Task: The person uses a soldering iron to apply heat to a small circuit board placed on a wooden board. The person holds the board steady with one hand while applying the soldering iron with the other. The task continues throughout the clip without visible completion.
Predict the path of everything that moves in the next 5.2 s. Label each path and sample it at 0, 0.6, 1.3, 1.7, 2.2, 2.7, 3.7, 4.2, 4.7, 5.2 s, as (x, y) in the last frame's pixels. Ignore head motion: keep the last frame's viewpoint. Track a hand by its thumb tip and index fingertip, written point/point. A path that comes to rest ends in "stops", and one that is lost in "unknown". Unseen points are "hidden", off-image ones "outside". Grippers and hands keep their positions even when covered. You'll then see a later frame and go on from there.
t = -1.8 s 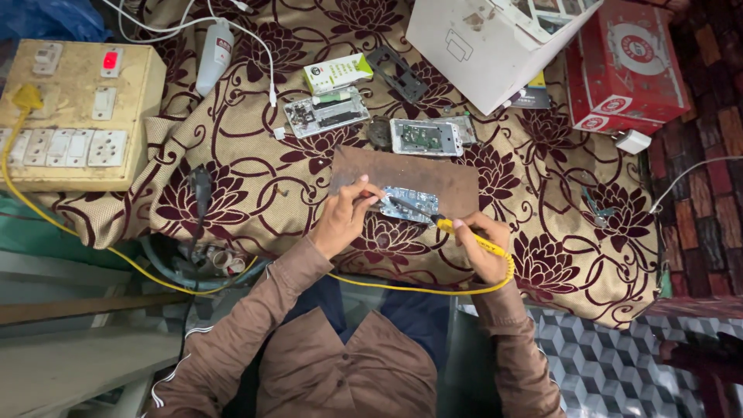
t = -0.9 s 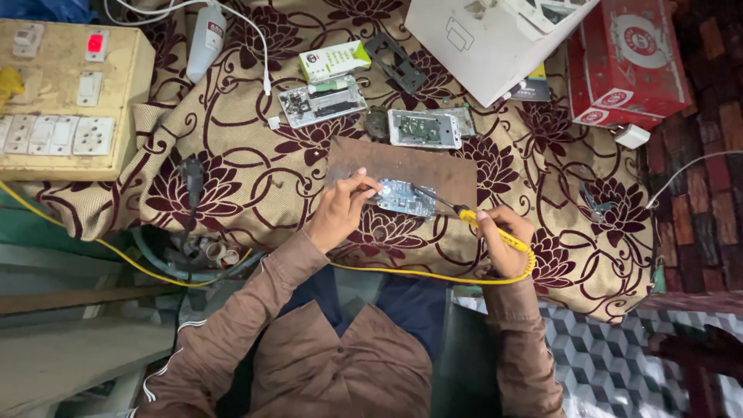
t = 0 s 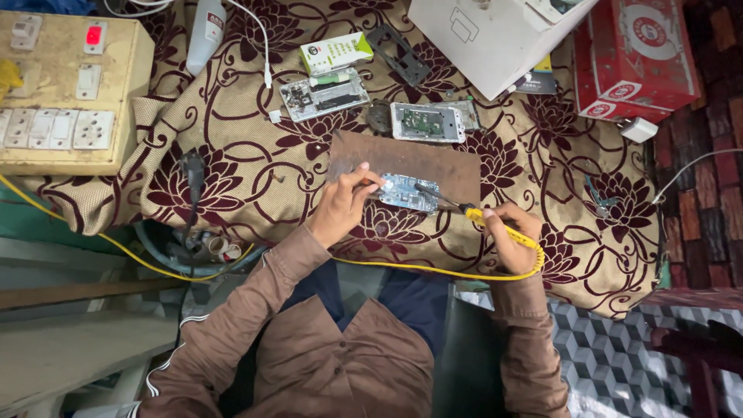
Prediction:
yellow soldering iron: (475, 214) (469, 212) (454, 214) (445, 212) (443, 216) (444, 211) (441, 213) (442, 214) (458, 210) (448, 210)
right hand: (486, 213)/(485, 222) (482, 212)/(480, 222) (460, 219)/(460, 216) (452, 220)/(449, 211) (452, 218)/(447, 211) (454, 214)/(448, 209) (449, 216)/(444, 211) (451, 218)/(446, 211) (467, 213)/(462, 209) (460, 214)/(454, 210)

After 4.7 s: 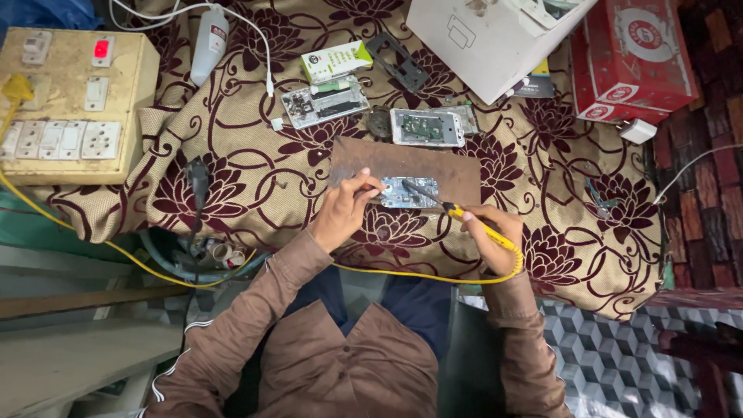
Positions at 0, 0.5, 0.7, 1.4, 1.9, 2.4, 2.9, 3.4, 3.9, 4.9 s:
yellow soldering iron: (457, 212) (448, 213) (455, 213) (449, 215) (439, 219) (447, 217) (486, 210) (484, 209) stops
right hand: (467, 216)/(462, 212) (459, 216)/(454, 212) (464, 216)/(460, 211) (459, 220)/(455, 213) (450, 222)/(445, 219) (456, 219)/(451, 216) (497, 212)/(492, 209) (495, 211)/(489, 210) stops

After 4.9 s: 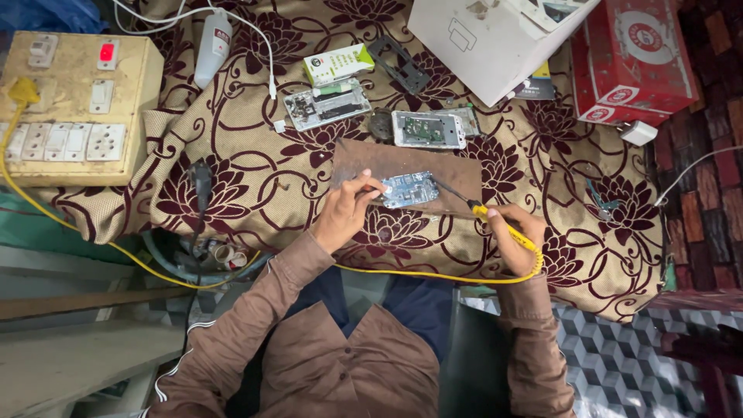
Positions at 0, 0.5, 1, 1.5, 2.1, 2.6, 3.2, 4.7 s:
yellow soldering iron: (481, 211) (478, 208) (471, 212) (440, 221) (442, 220) (446, 221) (492, 217) (485, 219)
right hand: (491, 212)/(486, 209) (487, 211)/(482, 208) (482, 216)/(477, 213) (449, 225)/(446, 219) (452, 224)/(447, 218) (454, 223)/(448, 219) (505, 217)/(499, 217) (496, 220)/(489, 219)

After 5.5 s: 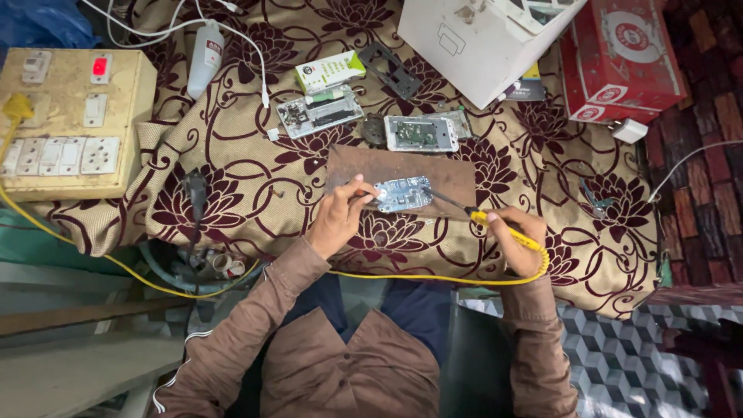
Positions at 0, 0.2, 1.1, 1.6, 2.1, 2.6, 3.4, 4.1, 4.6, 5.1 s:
yellow soldering iron: (479, 217) (478, 216) (488, 216) (464, 219) (440, 224) (433, 224) (432, 225) (451, 222) (471, 214) (465, 215)
right hand: (491, 217)/(485, 217) (489, 216)/(482, 216) (500, 218)/(495, 216) (468, 235)/(473, 220) (445, 239)/(447, 226) (439, 234)/(443, 225) (438, 235)/(441, 226) (459, 227)/(457, 223) (477, 221)/(478, 217) (471, 220)/(471, 216)

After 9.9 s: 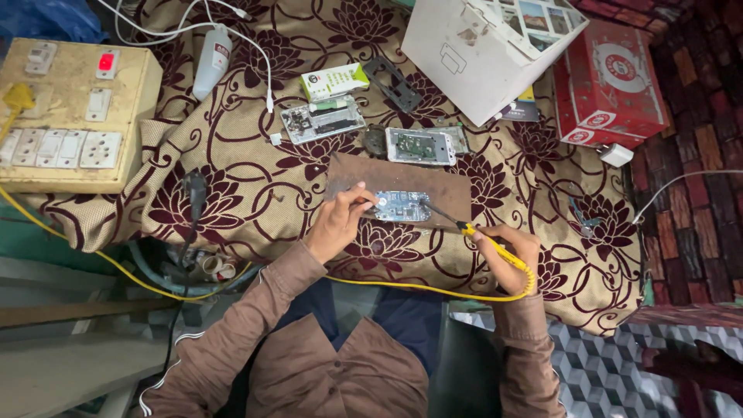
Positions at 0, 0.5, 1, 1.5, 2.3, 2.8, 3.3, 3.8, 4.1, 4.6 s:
yellow soldering iron: (470, 230) (466, 229) (469, 228) (436, 233) stops
right hand: (478, 236)/(479, 233) (475, 235)/(474, 233) (478, 235)/(479, 233) (441, 239)/(444, 233) (440, 239)/(442, 233) stops

